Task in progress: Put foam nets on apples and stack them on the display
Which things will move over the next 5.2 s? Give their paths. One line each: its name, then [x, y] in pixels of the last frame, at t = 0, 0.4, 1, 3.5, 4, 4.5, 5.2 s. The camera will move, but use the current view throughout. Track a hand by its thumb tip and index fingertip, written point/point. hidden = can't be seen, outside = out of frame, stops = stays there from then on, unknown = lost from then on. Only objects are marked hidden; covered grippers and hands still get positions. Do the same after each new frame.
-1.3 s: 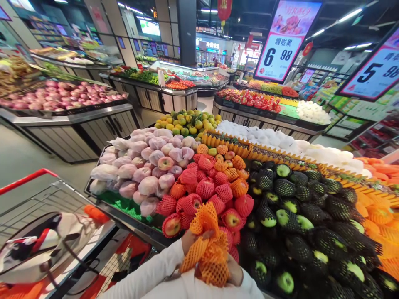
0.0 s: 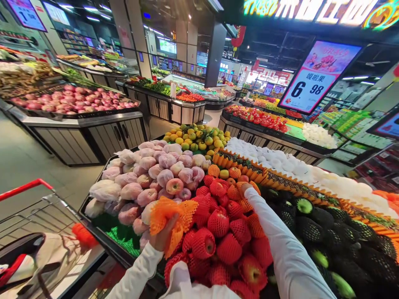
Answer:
bunch of orange foam nets: hidden [190, 243] hidden outside outside outside outside
red apple: hidden hidden outside [226, 292] outside outside outside

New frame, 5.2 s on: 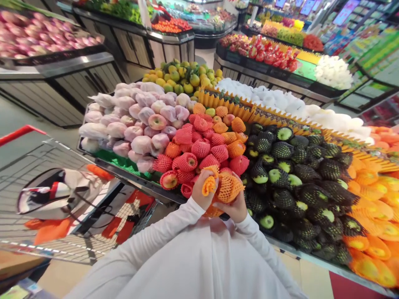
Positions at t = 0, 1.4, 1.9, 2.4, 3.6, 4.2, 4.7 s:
bunch of orange foam nets: [209, 188] [125, 166] [130, 154] [146, 157] [148, 174] [160, 189] [186, 203]
red apple: [229, 187] hidden hidden [230, 114] [239, 124] stops
orange foam net sleeve: [229, 188] hidden hidden [228, 115] [239, 124] stops
orange foam net sleeve: hidden hidden hidden hidden [165, 165] [184, 189] [216, 199]
left hand: [218, 179]/[215, 179] [132, 151]/[132, 157] [134, 143]/[134, 149] [155, 149]/[154, 148] [159, 166]/[157, 162] [177, 186]/[182, 185] [203, 199]/[203, 195]

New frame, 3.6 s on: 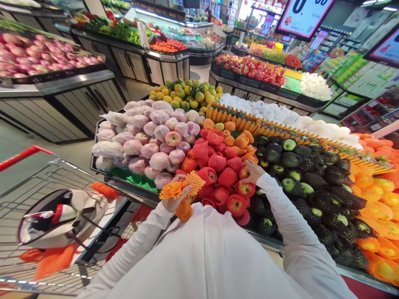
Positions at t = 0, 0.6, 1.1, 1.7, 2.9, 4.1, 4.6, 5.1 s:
bunch of orange foam nets: [180, 193] [200, 209] [222, 220] [236, 200] [240, 188] [224, 201] [152, 201] [116, 213]
red-yellow apple: [246, 189] [246, 189] [246, 189] [246, 189] [245, 175] [242, 196] [247, 152] [245, 140]
orange foam net sleeve: [195, 183] [218, 204] [238, 209] [243, 192] [239, 183] [237, 196] [247, 154] [245, 139]
left hand: [191, 185]/[187, 180] [218, 205]/[217, 202] [239, 215]/[233, 210] [244, 191]/[245, 191] [241, 187]/[239, 172] [236, 190]/[235, 187] [158, 185]/[161, 182] [127, 191]/[132, 188]
right hand: [240, 183]/[242, 166] [231, 211]/[225, 195] [259, 199]/[252, 198] [262, 198]/[262, 193] [253, 185]/[252, 168] [249, 211]/[248, 187] [239, 158]/[254, 149] [225, 149]/[234, 137]

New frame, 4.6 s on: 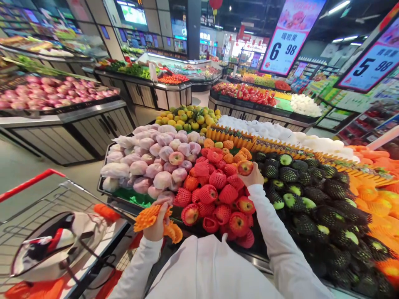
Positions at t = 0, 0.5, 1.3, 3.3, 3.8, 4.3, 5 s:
bunch of orange foam nets: [155, 221] [120, 234] [210, 228] hidden [217, 146] [216, 153] [245, 204]
red-yellow apple: [245, 168] [242, 156] [244, 166] stops
orange foam net sleeve: [245, 169] [242, 156] [244, 166] stops
yellow-green apple: [219, 145] [219, 145] [219, 145] hidden hidden [230, 159] [252, 190]
orange foam net sleeve: hidden hidden [222, 251] hidden [258, 240] [251, 224] [279, 237]
left hand: [160, 204]/[163, 201] [131, 211]/[136, 208] [222, 217]/[222, 221] unknown
right hand: [237, 175]/[250, 165] [223, 167]/[231, 155] [225, 250]/[228, 243] unknown

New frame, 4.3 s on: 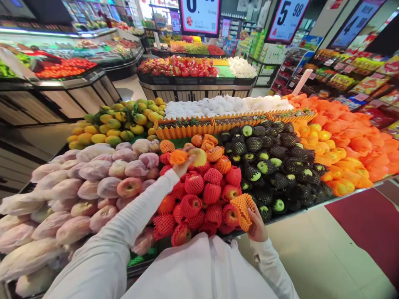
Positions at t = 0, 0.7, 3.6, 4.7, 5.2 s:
bunch of orange foam nets: [178, 157] [232, 197] hidden [182, 278] [197, 247]
yellow-green apple: [198, 157] [231, 179] [253, 244] [208, 286] [218, 244]
orange foam net sleeve: [244, 210] [268, 205] [253, 243] [202, 291] [217, 252]
left hand: [193, 153]/[193, 149] [238, 190]/[237, 180] unknown
right hand: [248, 209]/[249, 200] [274, 202]/[268, 194] [249, 228]/[246, 228] [187, 253]/[195, 253] [211, 249]/[214, 246]

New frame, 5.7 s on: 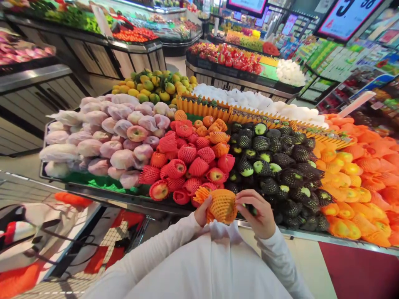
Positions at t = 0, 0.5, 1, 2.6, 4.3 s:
bunch of orange foam nets: [201, 197] [200, 202] [184, 188] hidden [178, 109]
yellow-green apple: [224, 206] [223, 199] [217, 196] hidden hidden
orange foam net sleeve: [223, 206] [219, 199] [210, 195] hidden hidden
left hand: [212, 195]/[226, 196] [209, 195]/[213, 190] [197, 184]/[199, 185] unknown
right hand: [239, 205]/[235, 203] [225, 212]/[222, 190] [215, 209]/[220, 184] [219, 186]/[229, 180] [198, 196]/[206, 187]

